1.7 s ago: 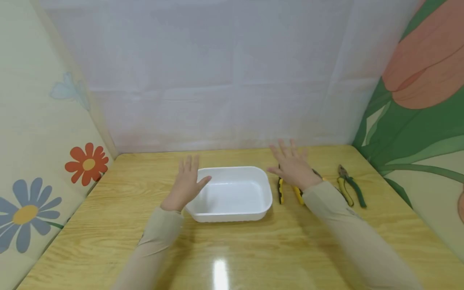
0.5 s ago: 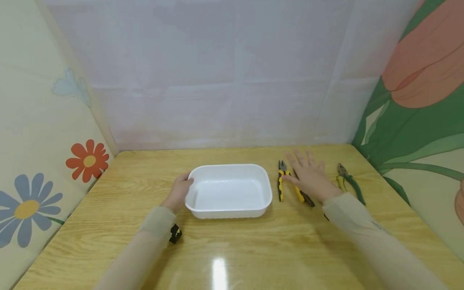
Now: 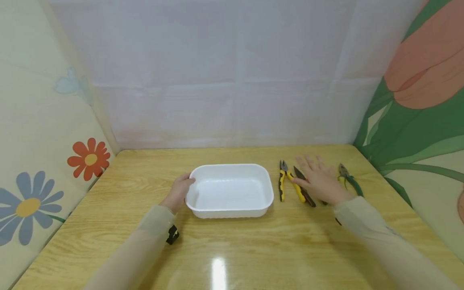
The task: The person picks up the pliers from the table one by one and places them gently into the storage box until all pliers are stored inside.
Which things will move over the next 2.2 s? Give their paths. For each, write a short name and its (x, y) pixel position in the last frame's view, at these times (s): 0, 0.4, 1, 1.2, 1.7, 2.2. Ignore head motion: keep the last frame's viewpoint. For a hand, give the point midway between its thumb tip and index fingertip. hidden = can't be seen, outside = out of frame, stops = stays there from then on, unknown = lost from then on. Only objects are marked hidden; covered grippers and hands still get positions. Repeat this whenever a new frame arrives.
right hand: (298, 169) (308, 169) (326, 172) (331, 173) (338, 174) (348, 172)

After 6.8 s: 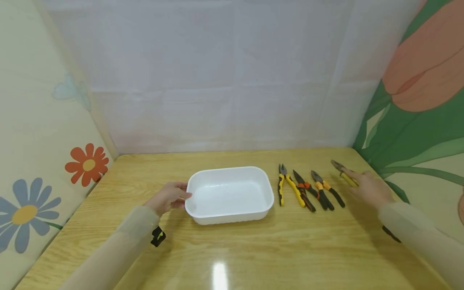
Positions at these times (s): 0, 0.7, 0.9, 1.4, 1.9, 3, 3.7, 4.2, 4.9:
green and yellow pliers: (349, 176) (336, 174) (331, 174) (315, 174) (309, 175) (290, 174) (274, 176) (262, 179) (247, 182)
right hand: (351, 180) (339, 178) (335, 180) (321, 183) (314, 182) (296, 181) (280, 185) (267, 188) (252, 190)

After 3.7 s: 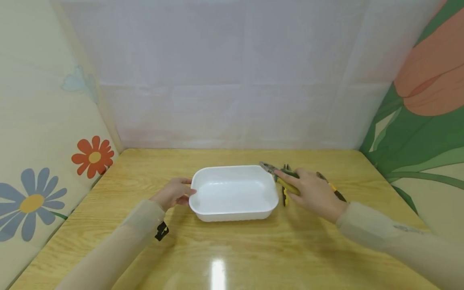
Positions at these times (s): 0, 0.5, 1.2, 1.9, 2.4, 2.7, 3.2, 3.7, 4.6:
green and yellow pliers: (280, 176) (267, 179) (253, 181) (240, 184) (233, 189) (229, 192) (225, 192) (221, 196) (221, 200)
right hand: (286, 185) (273, 188) (257, 189) (243, 191) (235, 195) (231, 197) (226, 198) (223, 203) (226, 207)

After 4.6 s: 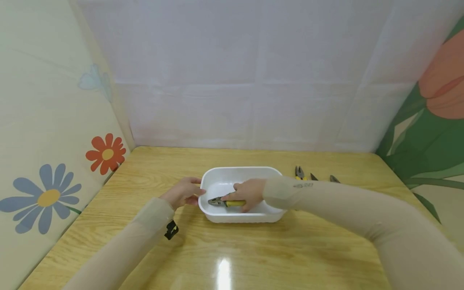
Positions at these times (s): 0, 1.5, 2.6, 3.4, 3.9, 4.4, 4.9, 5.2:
right hand: (235, 208) (250, 200) (273, 196) (291, 195) (306, 195) (320, 194) (332, 195) (335, 194)

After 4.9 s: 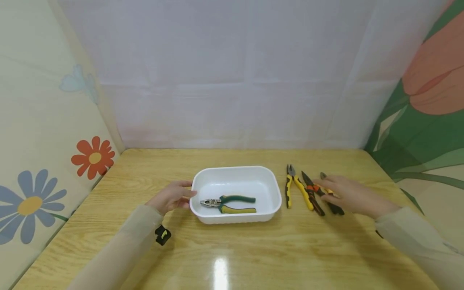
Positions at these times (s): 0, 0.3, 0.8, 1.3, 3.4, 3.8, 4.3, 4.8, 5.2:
orange and black pliers: (331, 191) (331, 191) (331, 191) (331, 191) (335, 190) (341, 190) (341, 185) (336, 183) (327, 181)
right hand: (322, 192) (325, 191) (333, 191) (339, 191) (343, 200) (346, 199) (345, 189) (339, 185) (334, 185)

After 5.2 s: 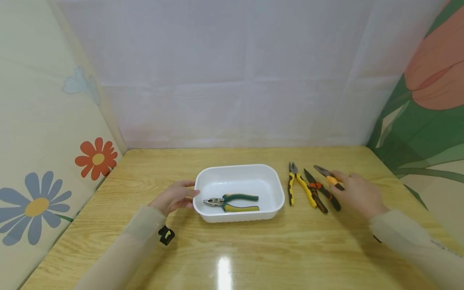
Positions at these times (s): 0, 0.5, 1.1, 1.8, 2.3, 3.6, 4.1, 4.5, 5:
orange and black pliers: (333, 179) (322, 177) (311, 177) (300, 177) (296, 178) (269, 179) (257, 180) (247, 179) (238, 180)
right hand: (336, 182) (325, 179) (315, 178) (304, 179) (298, 180) (271, 181) (258, 184) (246, 183) (238, 184)

